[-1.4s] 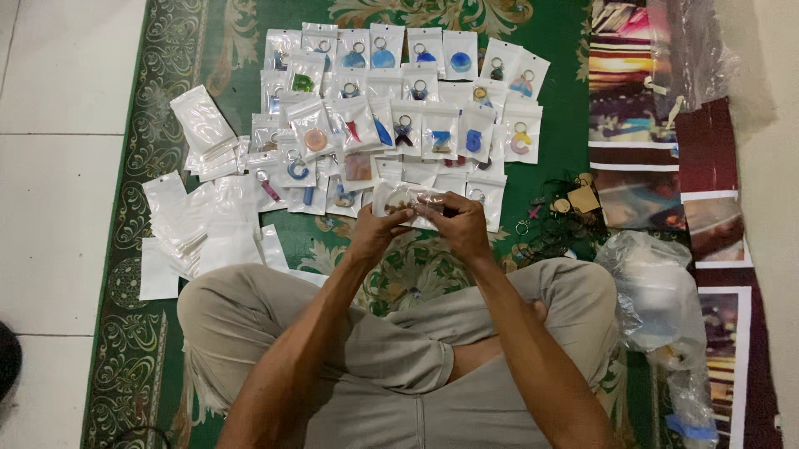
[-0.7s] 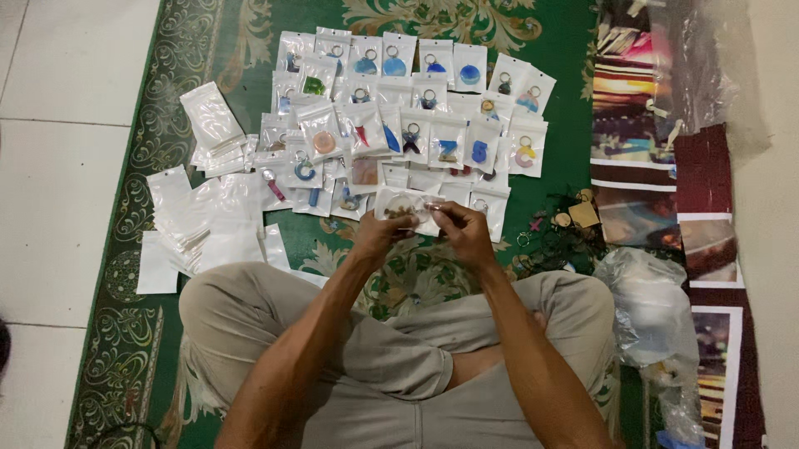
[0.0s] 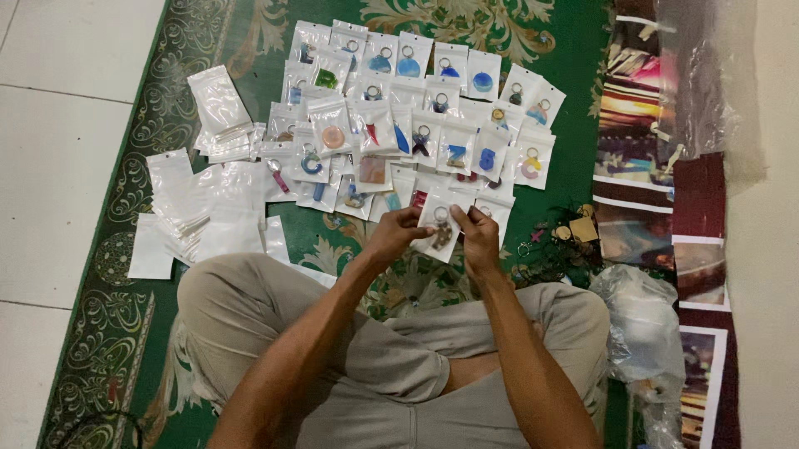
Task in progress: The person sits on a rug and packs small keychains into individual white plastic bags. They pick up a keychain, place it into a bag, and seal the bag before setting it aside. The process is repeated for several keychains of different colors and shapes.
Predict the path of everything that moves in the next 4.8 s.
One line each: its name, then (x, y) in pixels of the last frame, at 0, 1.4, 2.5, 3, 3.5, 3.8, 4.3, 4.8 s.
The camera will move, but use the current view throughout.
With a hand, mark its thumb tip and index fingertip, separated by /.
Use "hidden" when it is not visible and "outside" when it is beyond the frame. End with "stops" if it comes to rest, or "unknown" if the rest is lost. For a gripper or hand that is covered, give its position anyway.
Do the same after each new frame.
white bag with brown keychain: (441, 227) (421, 215) (435, 182) (426, 193) stops
white plastic zip bag: hidden hidden hidden hidden hidden (240, 225) (253, 220) (391, 212)
left hand: (439, 230)/(436, 219) (409, 189)/(410, 214) (391, 194)/(387, 188) (395, 204)/(399, 205) (254, 192)/(246, 187) (216, 196)/(213, 187) (209, 189)/(187, 169) (383, 219)/(378, 212)
right hand: (455, 208)/(455, 219) (422, 221)/(431, 227) (449, 195)/(450, 191) (426, 197)/(428, 204) (263, 218)/(262, 195) (248, 230)/(245, 205) (268, 199)/(269, 194) (416, 216)/(423, 206)

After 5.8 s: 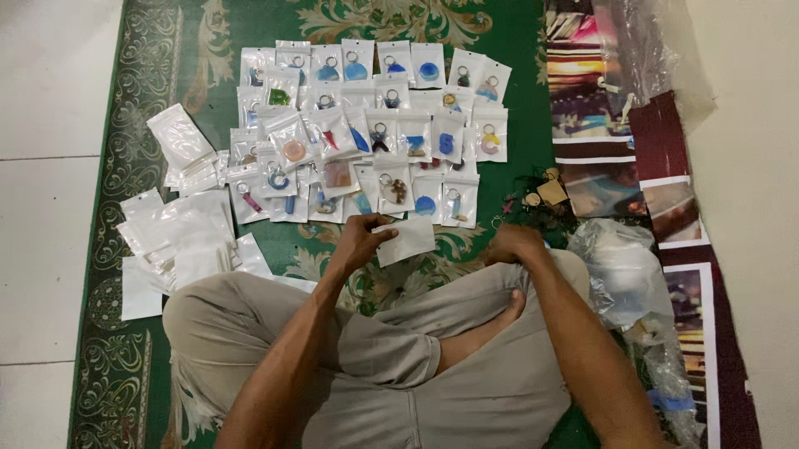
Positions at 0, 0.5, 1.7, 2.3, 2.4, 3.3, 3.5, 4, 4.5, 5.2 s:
white plastic zip bag: (406, 239) (403, 232) (401, 224) (386, 214) (386, 212) (382, 200) stops
magenta cross keychain: (508, 206) (509, 207) (510, 199) (506, 188) (477, 188) (395, 222) stops
left hand: (395, 230)/(392, 231) (392, 225)/(390, 223) (403, 235)/(400, 220) (384, 219)/(357, 177) (380, 221)/(380, 188) (391, 211)/(392, 202) (385, 207)/(386, 205) (381, 204)/(383, 209) (379, 203)/(383, 209) (385, 209)/(391, 210)
right hand: (481, 258)/(497, 253) (508, 206)/(509, 208) (510, 205)/(510, 190) (502, 178)/(505, 171) (480, 179)/(477, 170) (401, 212)/(394, 224) (400, 212)/(392, 224) (396, 221)/(387, 228) (397, 222)/(388, 226) (393, 225)/(394, 225)

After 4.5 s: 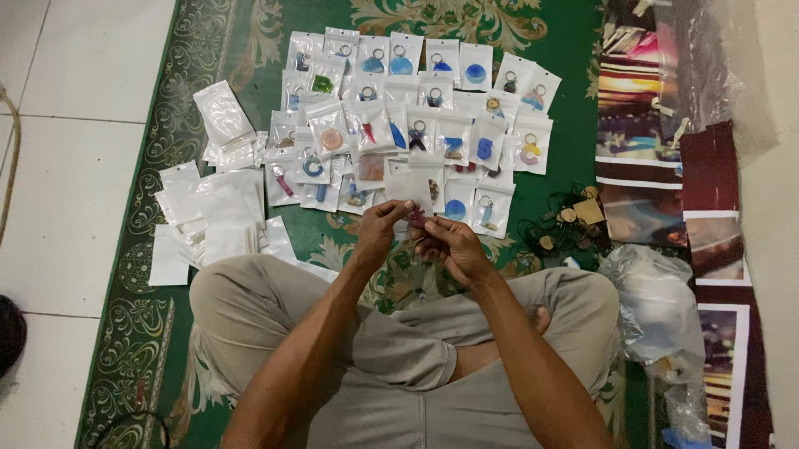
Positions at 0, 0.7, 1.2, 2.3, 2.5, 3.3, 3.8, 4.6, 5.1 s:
white plastic zip bag: (411, 200) (415, 198) (419, 202) (428, 210) (430, 210) (424, 210) (424, 216) (405, 205) (392, 205)
magenta cross keychain: (418, 220) (422, 218) (431, 219) (436, 227) (436, 227) (437, 225) (430, 230) (437, 225) hidden
left hand: (413, 202)/(416, 208) (418, 208)/(423, 210) (427, 208)/(431, 205) (426, 227)/(427, 234) (433, 227)/(433, 235) (430, 216)/(428, 232) (423, 216)/(435, 216) (408, 211)/(410, 194) (406, 203)/(377, 188)
right hand: (428, 223)/(418, 226) (424, 225)/(425, 226) (424, 228)/(431, 226) (439, 213)/(433, 216) (440, 215)/(438, 211) (424, 234)/(423, 212) (432, 224)/(433, 214) (442, 219)/(439, 212) (414, 229)/(417, 237)

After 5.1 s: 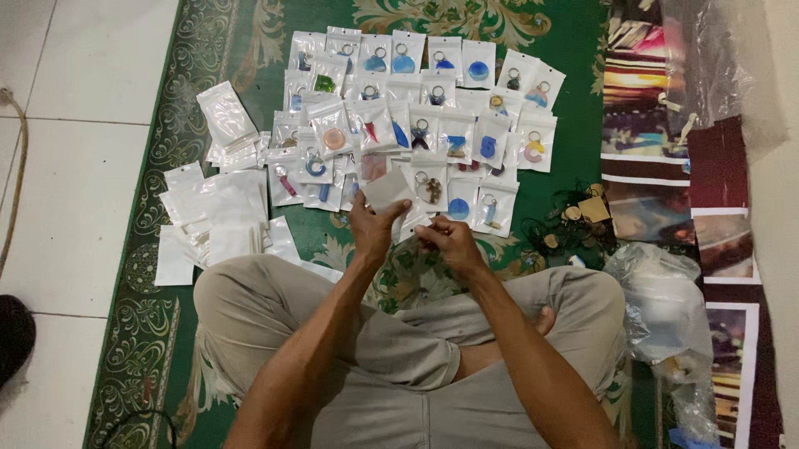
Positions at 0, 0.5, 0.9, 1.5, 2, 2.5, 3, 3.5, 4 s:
white plastic zip bag: (395, 203) (435, 215) (436, 231) (433, 225) (428, 220) (421, 243) (415, 262) (414, 269) (422, 237)
magenta cross keychain: hidden hidden hidden hidden (448, 223) (442, 228) (433, 242) (424, 256) (435, 232)
left hand: (408, 202)/(380, 187) (446, 249)/(439, 184) (451, 262)/(447, 207) (447, 248)/(437, 200) (446, 238)/(425, 195) (446, 226)/(452, 231) (439, 229)/(445, 247) (441, 230)/(435, 255) (422, 202)/(446, 234)
right hand: (417, 227)/(420, 235) (451, 210)/(458, 227) (446, 220)/(458, 237) (431, 227)/(447, 245) (452, 210)/(446, 210) (446, 228)/(444, 218) (440, 245)/(441, 229) (426, 246)/(428, 238) (436, 232)/(443, 237)

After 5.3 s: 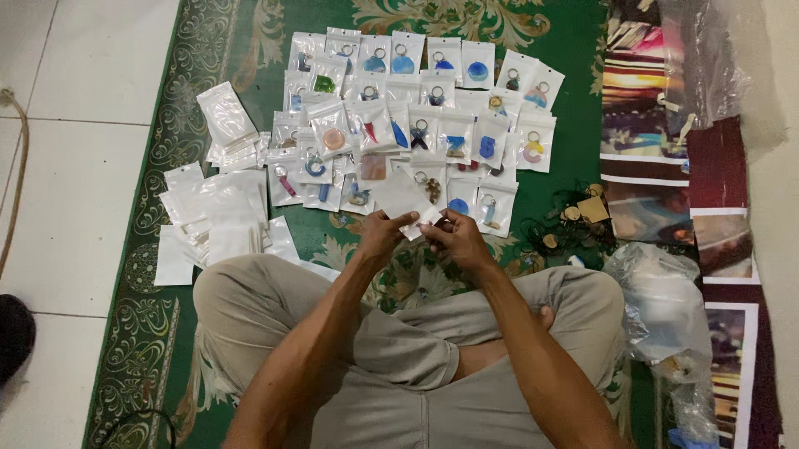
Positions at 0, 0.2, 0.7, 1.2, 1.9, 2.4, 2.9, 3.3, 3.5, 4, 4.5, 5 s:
magenta cross keychain: (424, 224) (424, 223) (423, 219) (422, 213) (414, 210) (417, 207) (402, 199) (405, 200) (405, 199) (410, 202) (415, 206) (419, 209)
left hand: (423, 214)/(411, 222) (429, 218)/(413, 224) (418, 213)/(410, 216) (421, 211)/(413, 213) (422, 215)/(411, 219) (426, 218)/(405, 223) (409, 204)/(400, 213) (417, 205)/(412, 207) (418, 203)/(413, 205) (428, 205)/(414, 215) (426, 217)/(416, 218) (422, 222)/(413, 226)
right hand: (421, 226)/(432, 227) (424, 225)/(435, 228) (429, 221)/(434, 222) (427, 219)/(432, 221) (428, 218)/(440, 220) (433, 215)/(443, 220) (433, 217)/(433, 205) (432, 215)/(434, 212) (437, 211)/(438, 211) (433, 211)/(443, 215) (431, 211)/(443, 214) (434, 215)/(441, 223)

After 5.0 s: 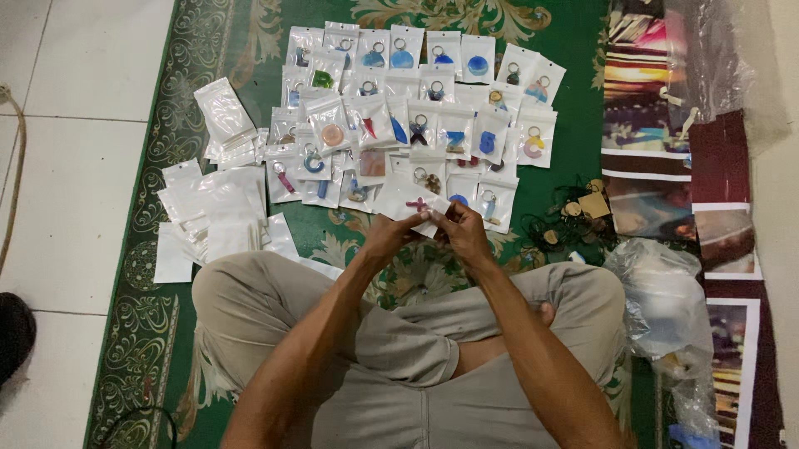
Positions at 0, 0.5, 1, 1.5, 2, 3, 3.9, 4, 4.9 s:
white plastic zip bag: (413, 205) (420, 211) (421, 214) (419, 208) (419, 211) (416, 210) (429, 210) (431, 210) (428, 217)
left hand: (421, 218)/(412, 222) (438, 227)/(431, 212) (423, 213)/(416, 214) (429, 214)/(410, 228) (429, 218)/(420, 210) (428, 212)/(419, 214) (417, 204)/(423, 206) (420, 210)/(421, 211) (431, 213)/(426, 213)
right hand: (433, 211)/(440, 219) (445, 213)/(443, 216) (424, 223)/(427, 218) (428, 217)/(430, 211) (429, 219)/(431, 216) (424, 229)/(426, 220) (447, 193)/(444, 192) (451, 197)/(448, 196) (438, 213)/(443, 204)

